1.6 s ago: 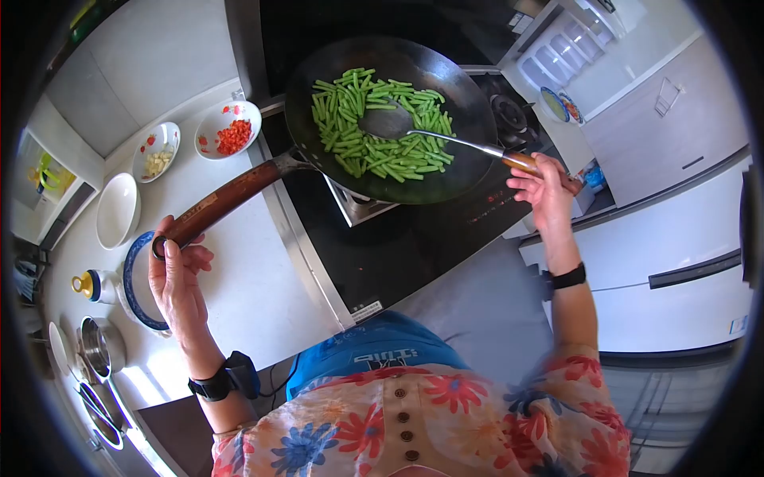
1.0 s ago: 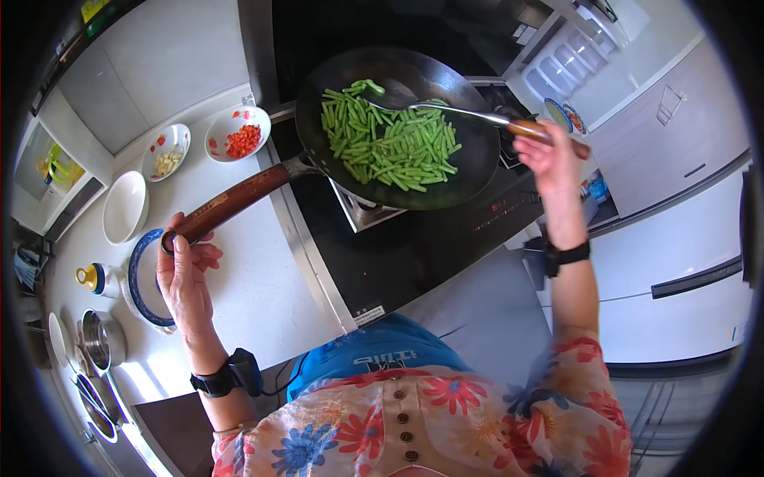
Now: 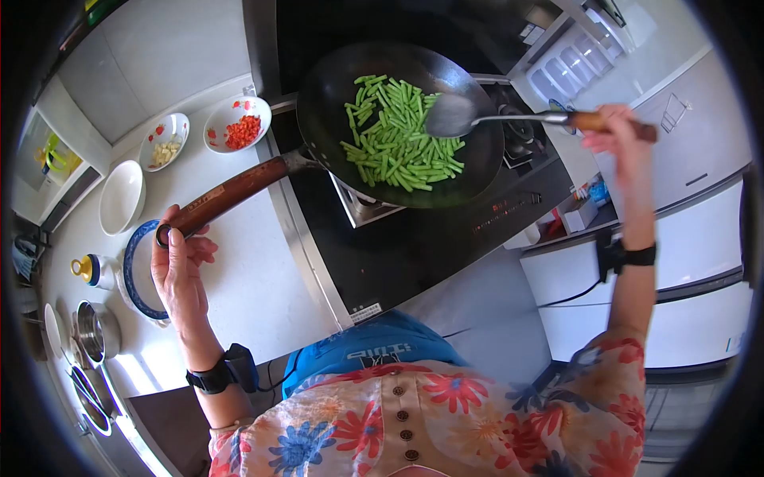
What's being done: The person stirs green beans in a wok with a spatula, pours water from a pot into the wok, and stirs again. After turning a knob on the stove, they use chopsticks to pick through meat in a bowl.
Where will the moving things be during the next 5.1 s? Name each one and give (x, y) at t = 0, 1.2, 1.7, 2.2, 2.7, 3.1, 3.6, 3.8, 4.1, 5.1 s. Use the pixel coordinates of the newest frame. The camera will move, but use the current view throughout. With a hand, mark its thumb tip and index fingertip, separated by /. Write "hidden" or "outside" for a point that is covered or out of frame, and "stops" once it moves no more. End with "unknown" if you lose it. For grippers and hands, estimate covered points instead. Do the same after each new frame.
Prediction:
metal spatula with wooden handle: (531, 117) (478, 150) (492, 154) (484, 155) (476, 155) (466, 160) (532, 112) (552, 125) (515, 98) (505, 158)
small steel pot with long handle: (97, 333) (97, 333) (97, 333) (97, 333) (97, 333) (95, 332) (118, 360) (142, 381) (176, 374) (224, 244)
cut green beans: (401, 135) (371, 130) (382, 130) (388, 128) (388, 128) (388, 128) (388, 128) (385, 129) (368, 129) (371, 136)
left hand: (172, 233)/(180, 208) (173, 233)/(179, 206) (175, 244)/(179, 217) (188, 340)/(181, 322) (124, 404)/(113, 401) (127, 394)/(125, 383) (158, 415)/(155, 406) (195, 442)/(187, 432) (240, 451)/(228, 439) (239, 338)/(231, 326)
right hand: (606, 110)/(598, 109) (569, 157)/(558, 152) (560, 173)/(553, 171) (551, 174)/(545, 169) (547, 175)/(540, 168) (534, 176)/(531, 171) (589, 128)/(584, 119) (609, 93)/(598, 94) (580, 90)/(568, 84) (593, 191)/(582, 181)

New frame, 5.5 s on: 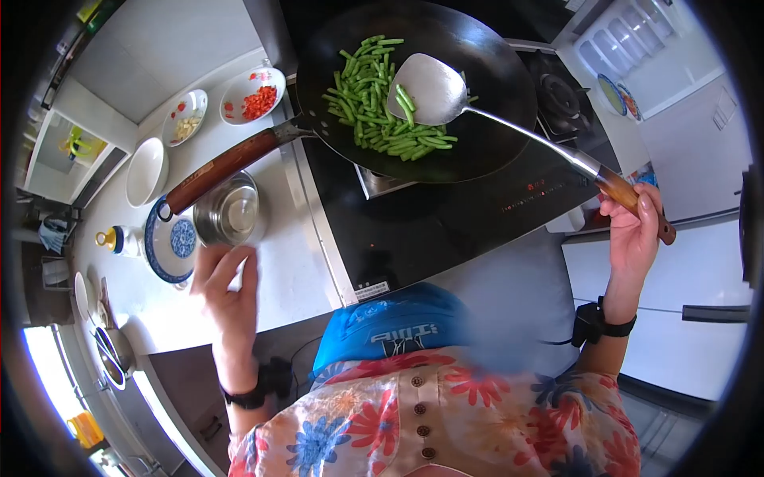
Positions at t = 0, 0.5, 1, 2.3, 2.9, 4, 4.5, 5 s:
metal spatula with wooden handle: (537, 137) (540, 148) (550, 146) (596, 106) (545, 53) (497, 76) (533, 128) (522, 124)
cut green beans: (380, 103) (380, 103) (380, 103) (380, 103) (380, 103) (380, 103) (398, 91) (404, 95)
left hand: (248, 258)/(245, 252) (374, 108)/(383, 105) (370, 123)/(376, 121) (390, 178)/(399, 148) (158, 221)/(143, 177) (194, 208)/(193, 165) (177, 221)/(155, 174) (222, 284)/(216, 266)
right hand: (647, 200)/(637, 185) (643, 198)/(633, 184) (644, 191)/(634, 178) (682, 119)/(668, 112) (643, 42)/(628, 39) (645, 120)/(639, 103) (620, 153)/(611, 148) (611, 144)/(601, 143)

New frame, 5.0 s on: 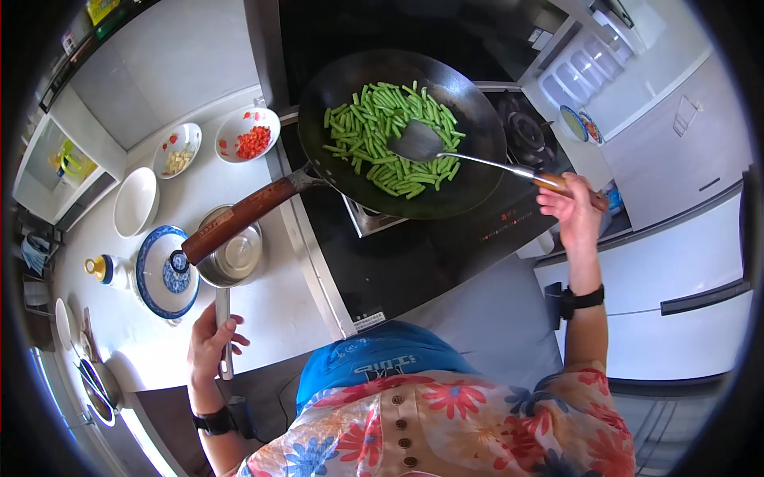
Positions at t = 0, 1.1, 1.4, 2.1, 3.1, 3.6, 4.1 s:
metal spatula with wooden handle: (499, 165) (529, 162) (536, 164) (534, 161) (503, 135) (507, 114) (487, 112)
small steel pot with long handle: (230, 249) (296, 302) (358, 261) (432, 120) (214, 124) (82, 262) (120, 360)
cut green beans: (388, 136) (388, 136) (388, 136) (388, 136) (388, 142) (377, 148) (354, 134)
left hand: (230, 318)/(219, 301) (315, 406)/(308, 392) (370, 409)/(354, 386) (423, 189)/(412, 197) (170, 249)/(199, 237) (103, 354)/(112, 336) (146, 397)/(148, 387)
right hand: (574, 174)/(565, 174) (596, 162)/(587, 157) (595, 161)/(586, 158) (590, 156)/(578, 153) (564, 136)/(558, 133) (587, 114)/(581, 108) (567, 98)/(561, 92)

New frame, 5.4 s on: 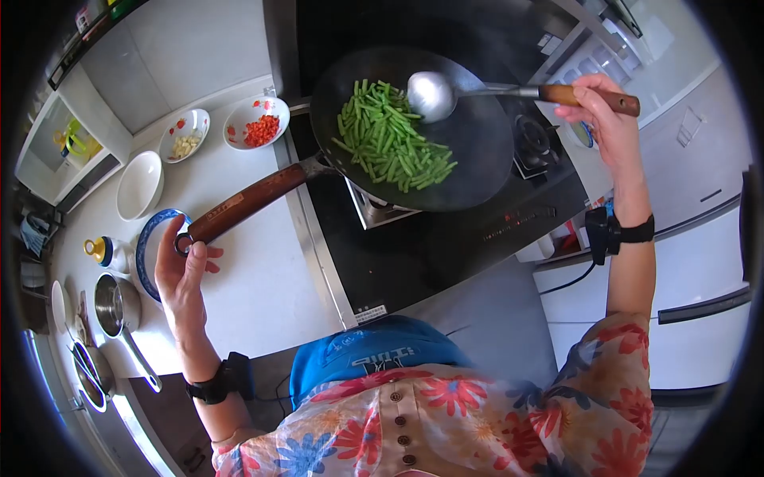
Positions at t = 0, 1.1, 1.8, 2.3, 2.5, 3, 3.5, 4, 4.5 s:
metal spatula with wooden handle: (516, 91) (456, 56) (563, 95) (535, 76) (493, 80) (474, 77) (463, 55) (517, 111) (492, 150)
cut green beans: (388, 136) (408, 147) (399, 138) (399, 138) (384, 134) (386, 147) (401, 150) (408, 141) (408, 141)
black wok with wooden handle: (412, 129) (414, 130) (415, 129) (414, 129) (414, 128) (413, 129) (414, 128) (417, 129) (427, 128)
left hand: (197, 247)/(182, 219) (189, 221)/(186, 200) (190, 221)/(186, 201) (190, 222)/(186, 202) (189, 222)/(186, 200) (189, 220)/(185, 198) (189, 220)/(185, 198) (190, 220)/(185, 197) (229, 261)/(219, 238)
right hand: (575, 88)/(569, 83) (518, 16)/(514, 18) (610, 38)/(602, 46) (578, 42)/(571, 43) (554, 48)/(546, 46) (523, 80)/(518, 72) (526, 6)/(520, 5) (586, 87)/(578, 90) (526, 211)/(531, 197)

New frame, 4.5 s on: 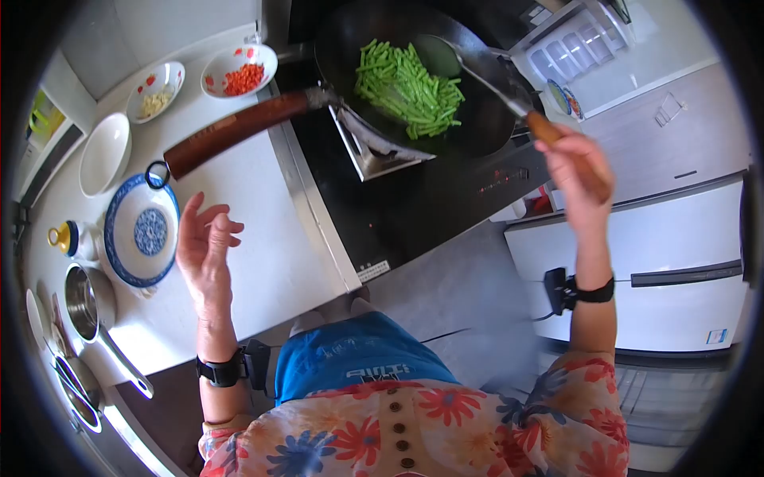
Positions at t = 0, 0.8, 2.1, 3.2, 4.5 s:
metal spatula with wooden handle: (507, 101) (461, 139) (461, 139) (502, 112) (523, 118)
small steel pot with long handle: (90, 303) (90, 303) (90, 303) (91, 303) (302, 122)
left hand: (222, 221)/(206, 195) (251, 298)/(237, 285) (250, 302)/(239, 286) (125, 353)/(125, 345) (459, 334)/(432, 303)
right hand: (556, 158)/(560, 146) (427, 248)/(422, 247) (429, 264)/(429, 261) (540, 168)/(544, 148) (601, 130)/(589, 126)

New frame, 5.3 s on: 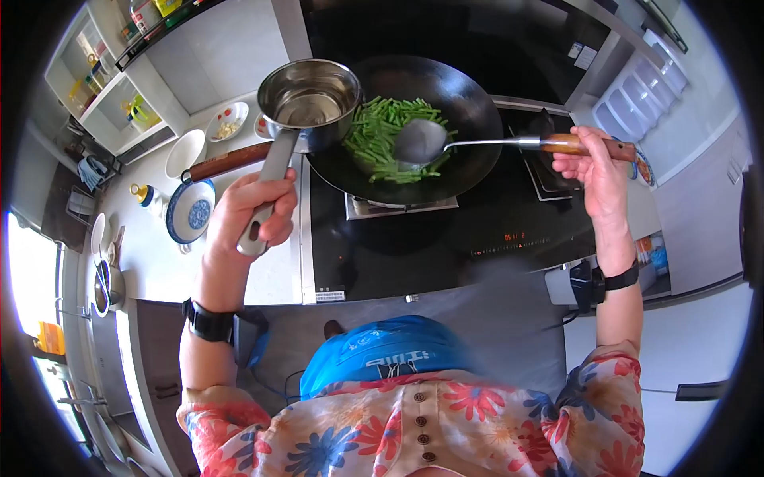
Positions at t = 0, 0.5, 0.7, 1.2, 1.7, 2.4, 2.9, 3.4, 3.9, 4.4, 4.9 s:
metal spatula with wooden handle: (513, 142) (472, 83) (459, 67) (446, 57) (452, 76) (508, 122) (514, 80) (462, 59) (448, 64) (461, 87) (511, 134)
small steel pot with long handle: (309, 106) (197, 179) (202, 213) (218, 212) (224, 202) (222, 202) (223, 204) (221, 203) (218, 201) (224, 200) (229, 213)
cut green beans: (394, 137) (389, 137) (373, 138) (373, 138) (378, 142) (372, 140) (356, 136) (344, 135) (357, 142) (366, 144) (362, 131)
left hand: (282, 183)/(292, 181) (191, 299)/(204, 283) (204, 321)/(214, 308) (231, 290)/(236, 283) (230, 273)/(242, 264) (228, 294)/(237, 280) (228, 294)/(234, 279) (222, 292)/(227, 280) (216, 289)/(227, 274) (224, 274)/(239, 264) (232, 297)/(240, 286)
right hand: (586, 129)/(575, 130) (501, 61)/(497, 58) (467, 65)/(464, 56) (449, 5)/(452, 15) (446, 14)/(446, 21) (560, 76)/(556, 84) (524, 20)/(526, 26) (447, 43)/(449, 40) (452, 8)/(457, 17) (478, 32)/(476, 35) (584, 94)/(575, 92)

